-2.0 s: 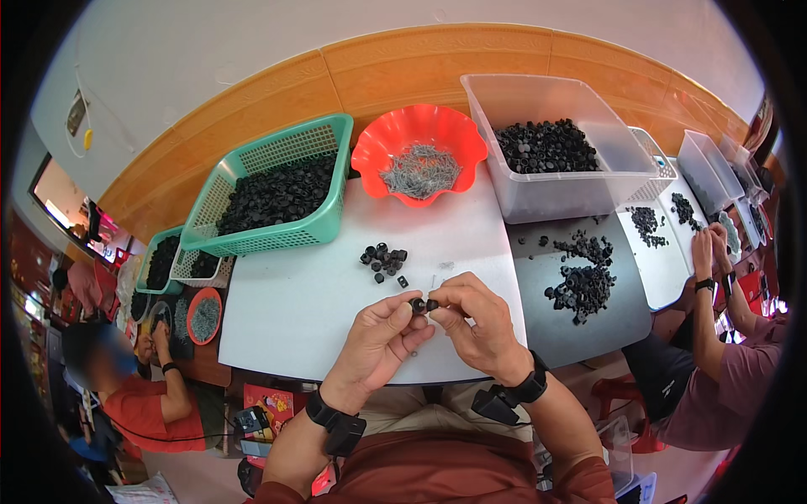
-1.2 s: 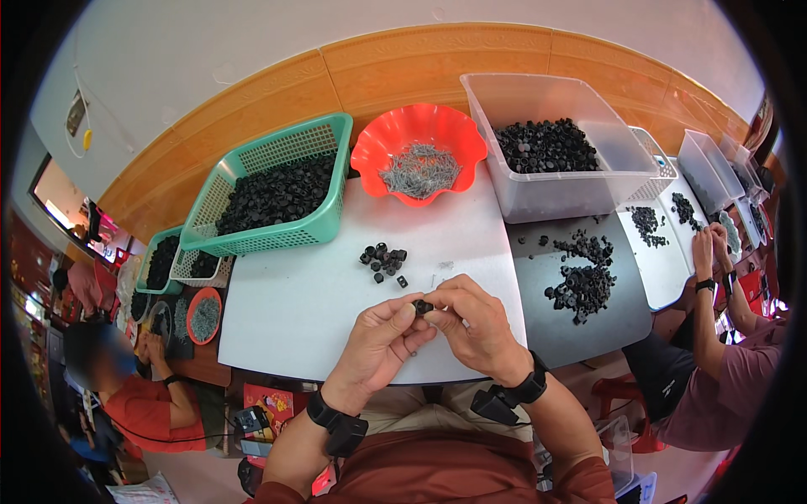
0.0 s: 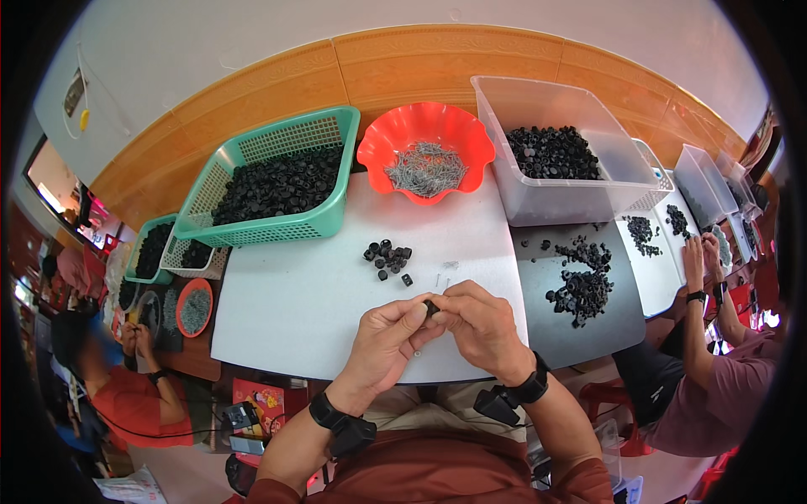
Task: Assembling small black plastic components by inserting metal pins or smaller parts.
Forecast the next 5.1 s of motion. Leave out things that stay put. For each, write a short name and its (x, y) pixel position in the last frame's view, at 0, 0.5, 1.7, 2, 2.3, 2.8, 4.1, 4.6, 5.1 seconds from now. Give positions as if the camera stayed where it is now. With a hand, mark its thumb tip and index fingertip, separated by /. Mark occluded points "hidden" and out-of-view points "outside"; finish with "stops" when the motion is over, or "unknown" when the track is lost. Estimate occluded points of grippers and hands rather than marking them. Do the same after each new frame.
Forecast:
black plastic cap: (431, 307) (433, 309) (436, 309) (435, 314) (444, 316) (442, 311) (448, 302) (436, 301) hidden
left hand: (418, 306)/(436, 296) (422, 310)/(437, 299) (426, 313)/(441, 299) (420, 311)/(421, 295) (429, 317)/(429, 300) (429, 311)/(432, 298) (437, 302)/(441, 291) (433, 306)/(435, 292) (287, 193)/(275, 179)
right hand: (441, 313)/(433, 298) (445, 315)/(437, 300) (439, 320)/(435, 299) (433, 322)/(426, 301) (434, 325)/(434, 306) (431, 325)/(432, 303) (441, 312)/(439, 295) (438, 318)/(438, 282) (439, 318)/(442, 289)

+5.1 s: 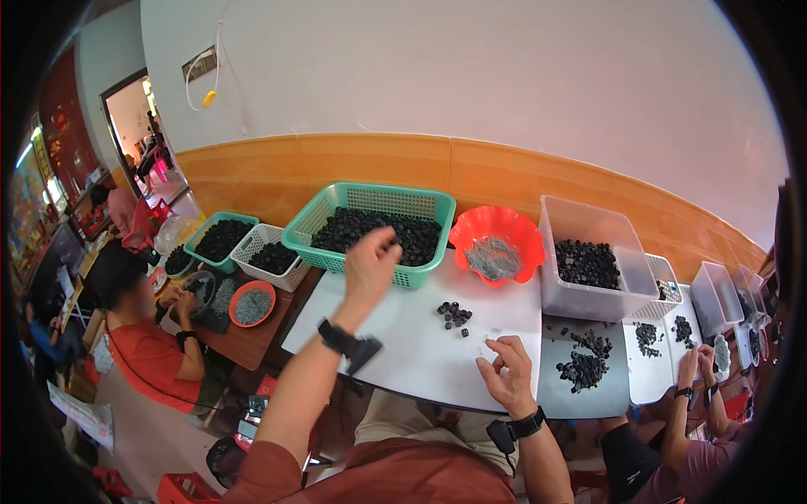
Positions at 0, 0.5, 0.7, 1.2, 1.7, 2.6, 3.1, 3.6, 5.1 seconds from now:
small black plastic insert: hidden hidden hidden (451, 328) (460, 341) (462, 345) (463, 347) stops
left hand: (399, 246)/(391, 233) (429, 319)/(428, 304) (440, 331)/(442, 315) (449, 333)/(451, 322) (461, 348)/(464, 339) (459, 351)/(465, 344) stops
right hand: (479, 362)/(488, 342) (480, 358)/(487, 341) (480, 358)/(486, 343) (486, 353)/(491, 340) (495, 346)/(494, 337) (489, 356)/(490, 353) (479, 356)/(481, 353) (478, 352)/(480, 350) (473, 355)/(475, 351)

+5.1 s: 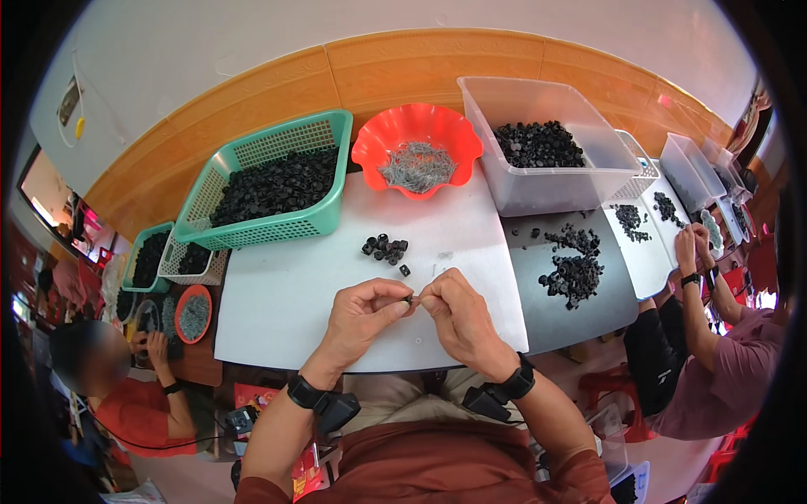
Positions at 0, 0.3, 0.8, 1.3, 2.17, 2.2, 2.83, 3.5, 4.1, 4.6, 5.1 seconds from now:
small black plastic insert: (409, 300) (411, 301) (413, 302) (417, 303) (422, 304) (422, 304) (427, 300) (425, 304) (425, 304) (437, 294) (440, 293)
left hand: (405, 307)/(409, 291) (406, 309)/(410, 295) (408, 309)/(413, 295) (410, 308)/(413, 295) (409, 301)/(413, 303) (409, 300)/(412, 303) (411, 295)/(419, 293) (412, 298)/(421, 288) (411, 299)/(420, 292) (403, 288)/(396, 268) (404, 282)/(401, 267)

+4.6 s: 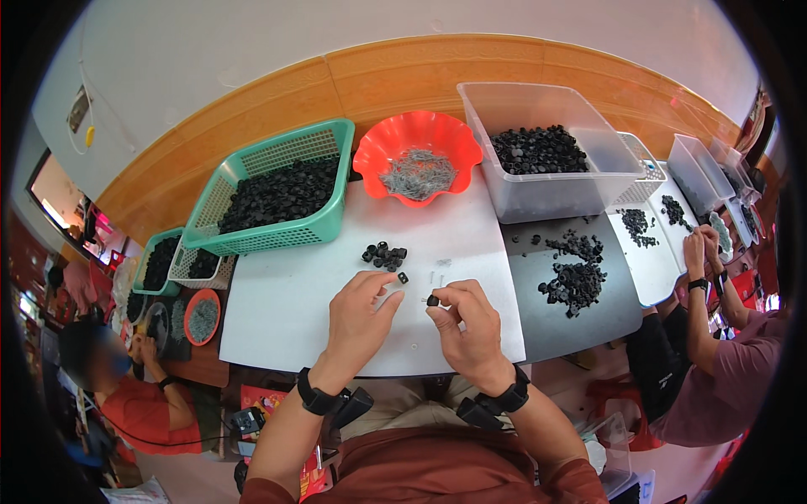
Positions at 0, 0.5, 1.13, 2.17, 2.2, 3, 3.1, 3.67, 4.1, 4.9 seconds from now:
black plastic cap: (402, 277) (404, 281) (404, 293) (410, 306) (410, 306) (417, 310) stops
left hand: (401, 295)/(394, 275) (403, 289)/(400, 273) (396, 297)/(402, 283) (394, 305)/(406, 294) (395, 306)/(407, 294) (402, 310)/(412, 299) (403, 311)/(411, 301) (405, 312)/(416, 299) stops
right hand: (428, 310)/(437, 293) (431, 308)/(438, 292) (430, 311)/(436, 294) (420, 318)/(426, 302) stops

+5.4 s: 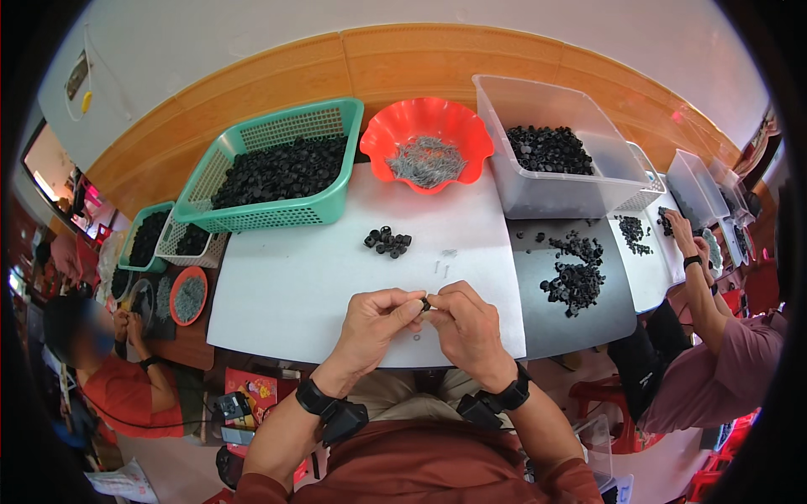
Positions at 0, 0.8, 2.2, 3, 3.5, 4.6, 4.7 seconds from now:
black plastic cap: (425, 304) (424, 306) (427, 309) (432, 305) (430, 301) (395, 273) hidden
left hand: (416, 306)/(426, 297) (412, 304)/(412, 292) (415, 303)/(420, 294) (419, 301)/(424, 290) (419, 296)/(423, 284) (400, 281)/(394, 265) (352, 244)/(340, 229)
right hand: (431, 311)/(435, 300) (417, 319)/(418, 292) (415, 319)/(423, 301) (422, 311)/(425, 295) (424, 312)/(421, 288) (440, 299)/(434, 284) (440, 301)/(433, 287)

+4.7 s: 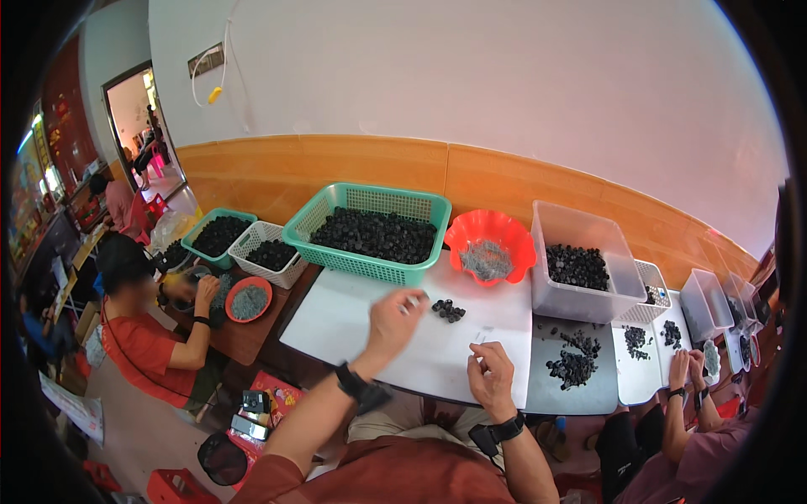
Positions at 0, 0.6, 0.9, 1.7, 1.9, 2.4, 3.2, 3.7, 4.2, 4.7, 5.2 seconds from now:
small black plastic insert: hidden hidden hidden (453, 326) (452, 334) (453, 341) (454, 344) stops
left hand: (425, 303)/(418, 290) (427, 321)/(425, 302) (445, 329)/(446, 314) (451, 331)/(451, 325) (450, 338)/(449, 331) (452, 346)/(452, 339) (451, 350)/(452, 343) (452, 351)/(450, 331) stops
right hand: (474, 357)/(473, 346) (472, 358)/(470, 348) (472, 360)/(469, 349) (490, 356)/(490, 346) (492, 347)/(491, 338) (488, 312)/(488, 307) (482, 338)/(484, 334) (466, 345)/(469, 339) stops

